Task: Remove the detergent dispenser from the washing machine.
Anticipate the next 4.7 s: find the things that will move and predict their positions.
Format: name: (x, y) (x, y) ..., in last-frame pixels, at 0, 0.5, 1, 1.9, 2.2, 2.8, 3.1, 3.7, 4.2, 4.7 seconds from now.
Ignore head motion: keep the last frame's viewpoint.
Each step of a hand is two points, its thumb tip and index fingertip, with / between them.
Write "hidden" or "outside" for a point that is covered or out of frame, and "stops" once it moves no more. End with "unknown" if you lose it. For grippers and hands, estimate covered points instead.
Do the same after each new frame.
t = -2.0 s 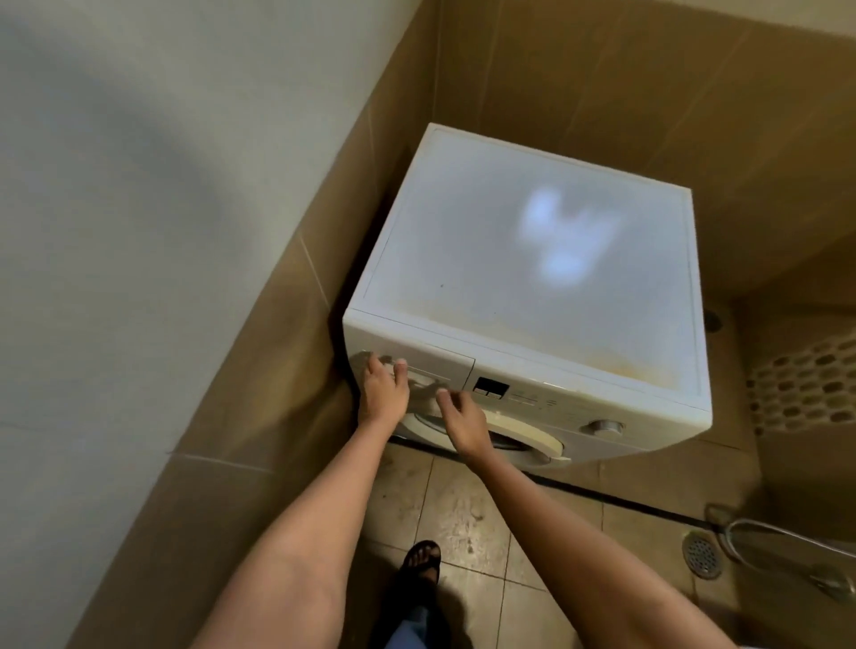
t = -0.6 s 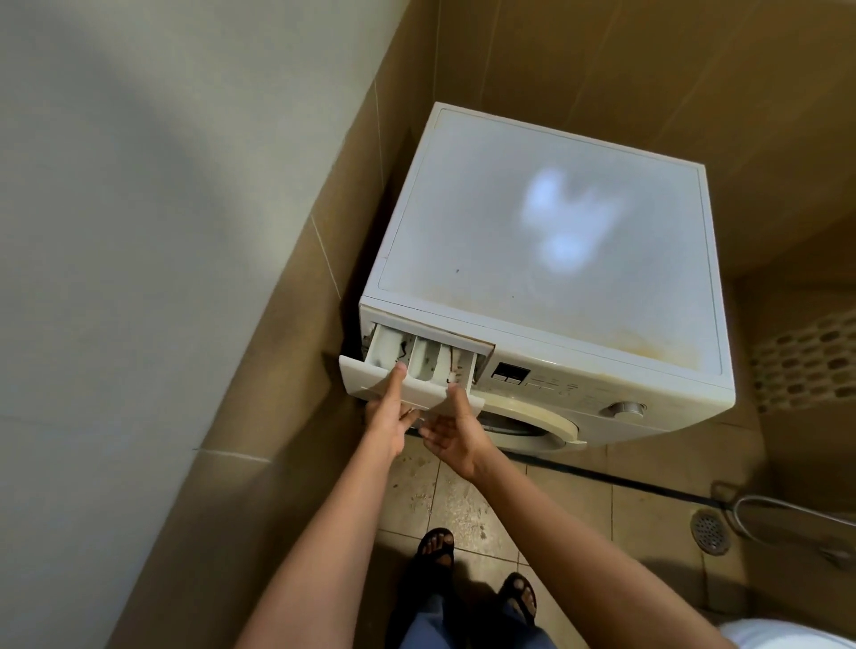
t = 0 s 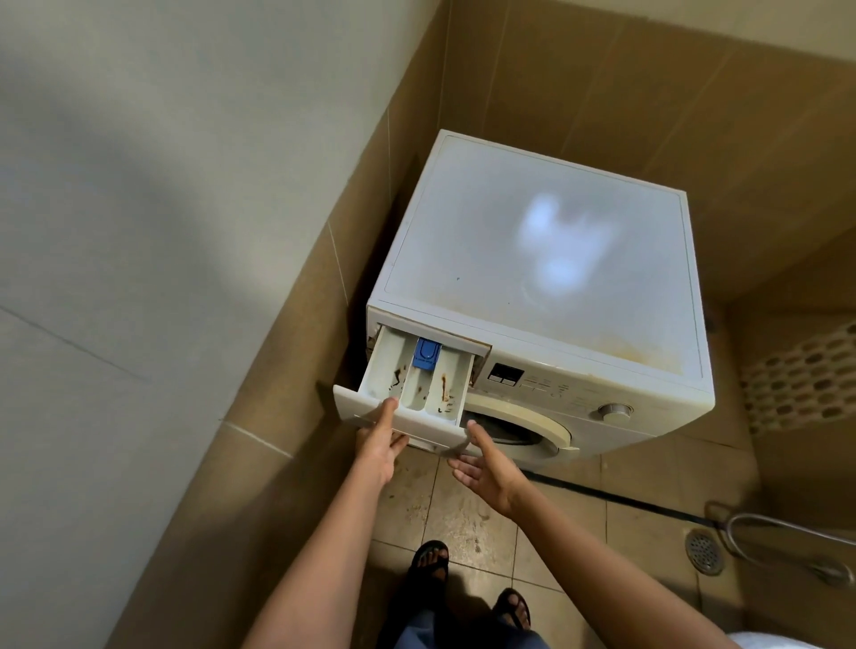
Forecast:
right hand: (464, 425)/(462, 436) (446, 365)/(442, 383) (427, 348)/(436, 362) stops

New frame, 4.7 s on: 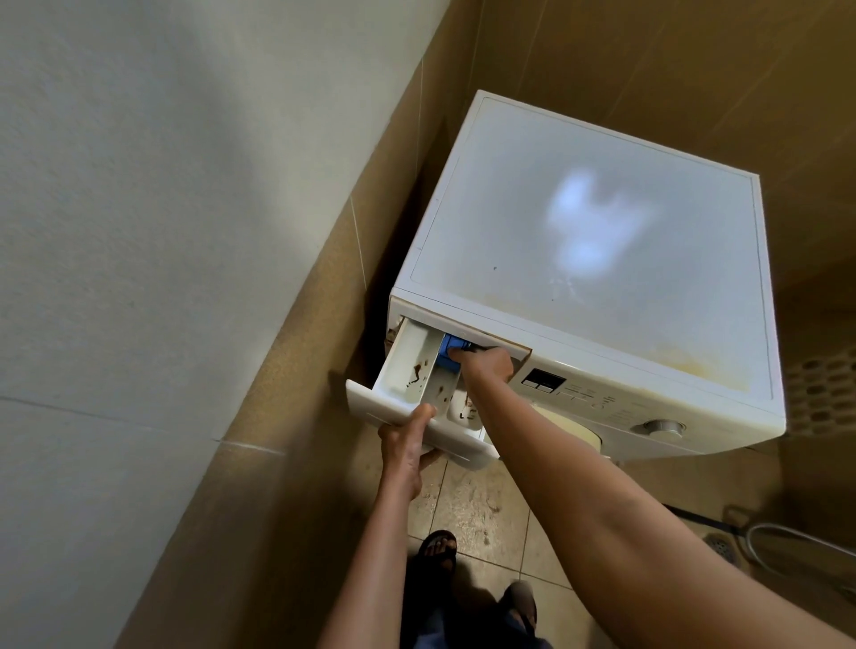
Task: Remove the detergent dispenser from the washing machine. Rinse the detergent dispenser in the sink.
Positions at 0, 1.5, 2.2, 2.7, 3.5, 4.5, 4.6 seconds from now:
white detergent drawer with blue insert: (435, 383) (439, 450) outside outside hidden hidden hidden
left hand: (432, 408)/(410, 411) (427, 493)/(415, 488) outside/(564, 636) outside unknown
right hand: (453, 348)/(469, 358) (486, 401)/(488, 424) outside outside unknown

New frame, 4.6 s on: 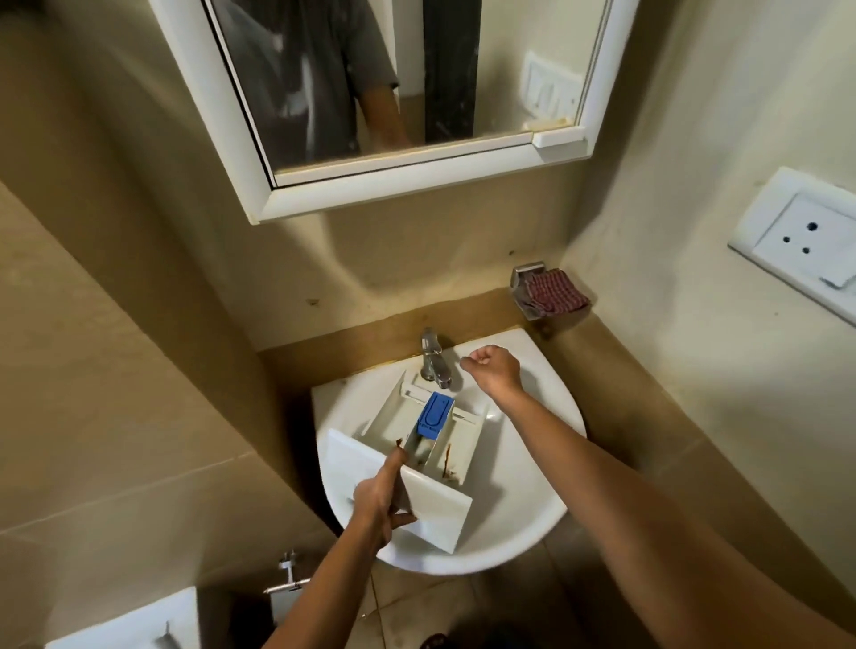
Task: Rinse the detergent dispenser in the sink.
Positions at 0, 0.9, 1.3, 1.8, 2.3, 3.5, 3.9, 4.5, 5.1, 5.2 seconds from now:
white detergent drawer with blue insert: (417, 450) (458, 439) (456, 443) (454, 445) (451, 450) (468, 451) (478, 449) (474, 434) (465, 436) (464, 435)
left hand: (406, 457)/(401, 476) (474, 472)/(466, 481) (469, 471)/(454, 486) (465, 470)/(455, 482) (466, 463)/(463, 481) (461, 467)/(475, 488) (462, 466)/(470, 479) (428, 431)/(436, 450) (421, 423)/(427, 452) (420, 422)/(426, 454)
right hand: (461, 360)/(469, 362) (446, 346)/(442, 345) (443, 348)/(442, 344) (455, 393)/(454, 375) (451, 437)/(436, 406) (452, 405)/(442, 388) (455, 406)/(447, 378) (503, 386)/(490, 379) (467, 397)/(484, 366) (464, 398)/(483, 364)

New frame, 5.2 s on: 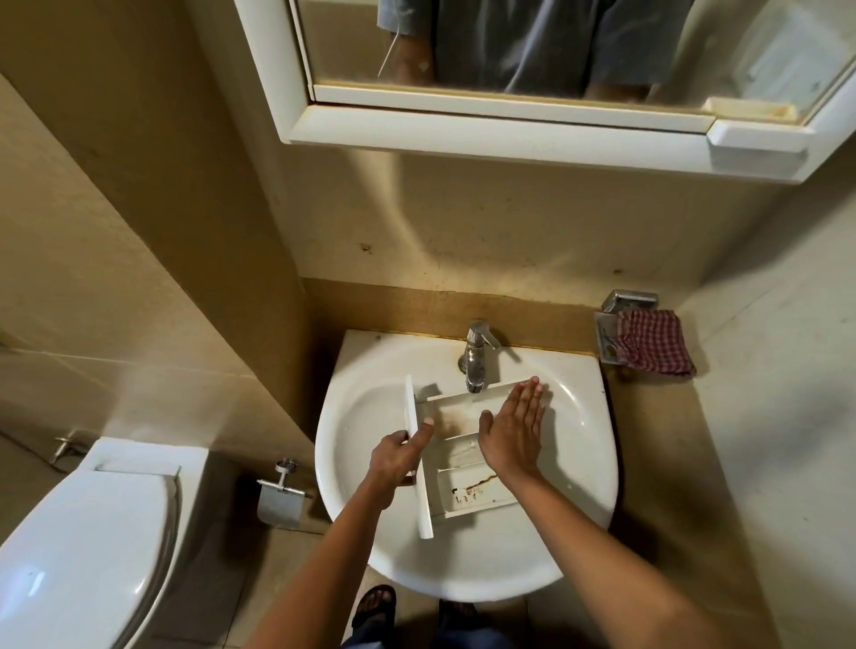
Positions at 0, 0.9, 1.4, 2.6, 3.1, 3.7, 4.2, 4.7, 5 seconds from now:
white detergent drawer with blue insert: (469, 451) (473, 453) (442, 451) (479, 442) (477, 442) (467, 446) (438, 456) (405, 459) (415, 431)
left hand: (428, 417)/(420, 451) (451, 413)/(429, 445) (452, 409)/(402, 422) (432, 411)/(439, 439) (426, 414)/(439, 437) (418, 414)/(424, 444) (426, 413)/(395, 456) (413, 440)/(344, 458) (410, 445)/(371, 464)
right hand: (488, 411)/(527, 383) (442, 420)/(445, 381) (437, 411)/(452, 373) (442, 464)/(440, 431) (453, 467)/(440, 444) (464, 513)/(434, 495) (474, 510)/(472, 491) (486, 419)/(479, 408) (480, 401)/(469, 385)

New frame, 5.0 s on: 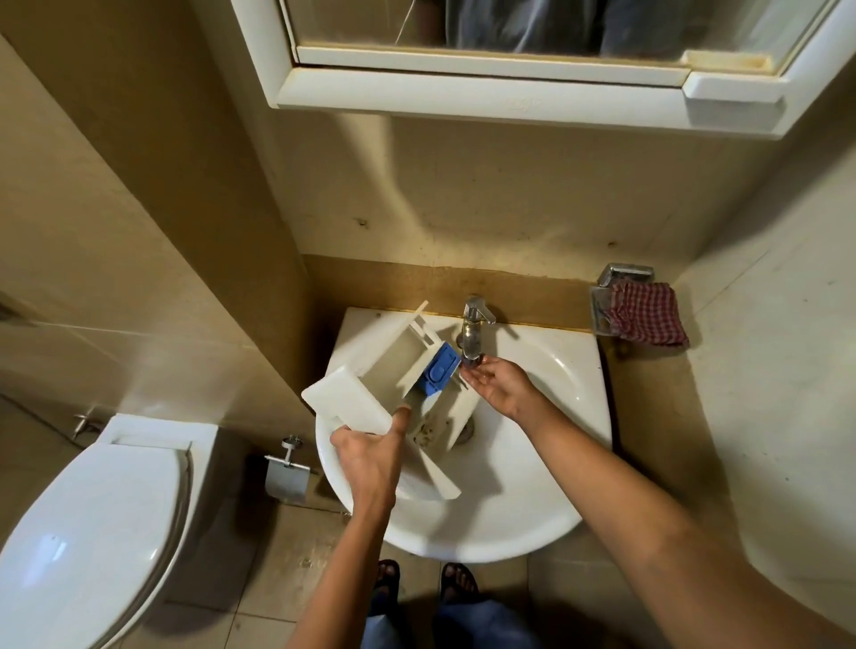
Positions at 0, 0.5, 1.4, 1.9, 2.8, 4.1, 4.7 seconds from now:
white detergent drawer with blue insert: (409, 399) (429, 395) (422, 394) (401, 407) (428, 406) (416, 385) (392, 389)
left hand: (404, 411)/(367, 429) (425, 433)/(410, 436) (434, 438)/(403, 445) (407, 391)/(372, 439) (420, 447)/(416, 447) (416, 432)/(395, 426) (394, 420)/(386, 433)
right hand: (476, 374)/(465, 358) (483, 374)/(475, 358) (487, 428)/(465, 403) (482, 413)/(459, 392) (471, 372)/(470, 353) (466, 452)/(444, 425) (459, 433)/(440, 402)

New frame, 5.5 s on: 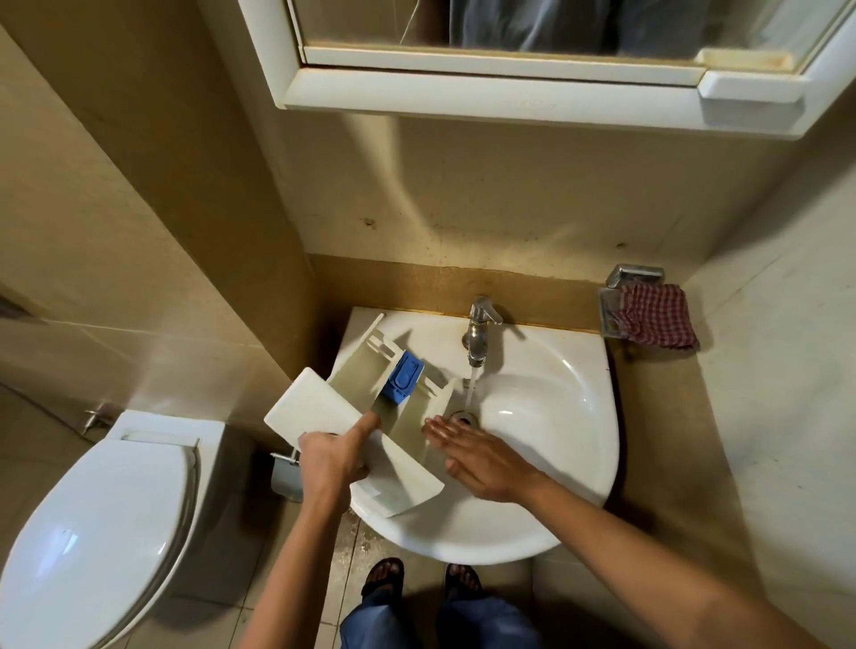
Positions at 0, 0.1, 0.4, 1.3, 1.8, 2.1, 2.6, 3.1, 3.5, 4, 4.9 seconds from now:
white detergent drawer with blue insert: (377, 415) (378, 419) (383, 422) (424, 412) (412, 415) (405, 412) (398, 404) (398, 386) (408, 394) (414, 402) (402, 404)
left hand: (378, 419)/(359, 440) (382, 415)/(364, 441) (389, 413)/(367, 440) (400, 437)/(394, 436) (403, 443)/(390, 442) (398, 439)/(378, 439) (395, 443)/(374, 442) (404, 428)/(389, 421) (414, 434)/(400, 430) (409, 448)/(404, 443) (403, 441)/(383, 437)
right hand: (444, 455)/(428, 424) (439, 467)/(423, 438) (437, 474)/(424, 432) (509, 384)/(502, 366) (451, 391)/(458, 362) (467, 386)/(469, 360) (455, 437)/(439, 408) (498, 427)/(448, 402) (487, 422)/(445, 397) (494, 393)/(473, 358) (478, 459)/(430, 430)

